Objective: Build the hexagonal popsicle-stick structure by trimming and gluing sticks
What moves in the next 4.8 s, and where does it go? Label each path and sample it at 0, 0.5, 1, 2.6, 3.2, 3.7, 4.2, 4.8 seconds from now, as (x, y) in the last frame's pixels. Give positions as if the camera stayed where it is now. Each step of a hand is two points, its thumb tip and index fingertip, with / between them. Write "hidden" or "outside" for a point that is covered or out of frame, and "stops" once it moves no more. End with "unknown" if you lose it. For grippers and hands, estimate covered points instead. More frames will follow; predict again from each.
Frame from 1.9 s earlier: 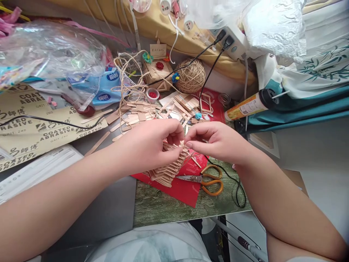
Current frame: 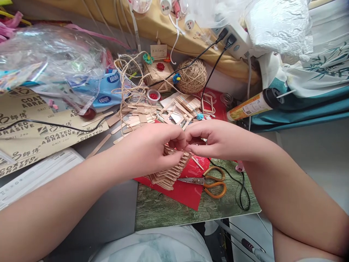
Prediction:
orange-handled scissors: (203, 181) (203, 181) (203, 181) (234, 175) hidden hidden hidden (232, 170)
left hand: (178, 152)/(179, 152) (179, 147)/(183, 147) (178, 144)/(182, 144) (179, 145)/(183, 145) (179, 147)/(183, 147) (177, 143)/(183, 142) (176, 141)/(183, 139) (176, 140)/(182, 140)
right hand: (189, 150)/(184, 153) (188, 146)/(186, 143) (199, 147)/(195, 138) (245, 188)/(232, 170) unknown

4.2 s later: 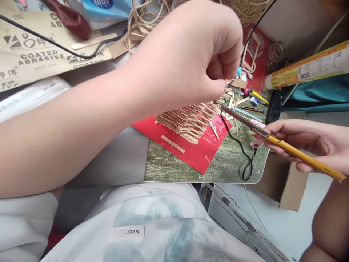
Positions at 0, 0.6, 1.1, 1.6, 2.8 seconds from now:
orange-handled scissors: hidden (263, 140) (258, 139) (240, 157) (247, 148)
left hand: (219, 81)/(225, 84) (219, 79)/(224, 84) (219, 73)/(222, 74) (225, 82)/(220, 81) (226, 83)/(221, 83)

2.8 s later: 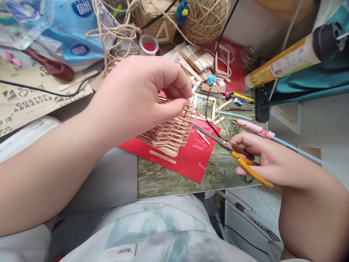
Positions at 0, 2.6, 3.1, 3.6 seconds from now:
orange-handled scissors: (233, 151) hidden (226, 147) (230, 149)

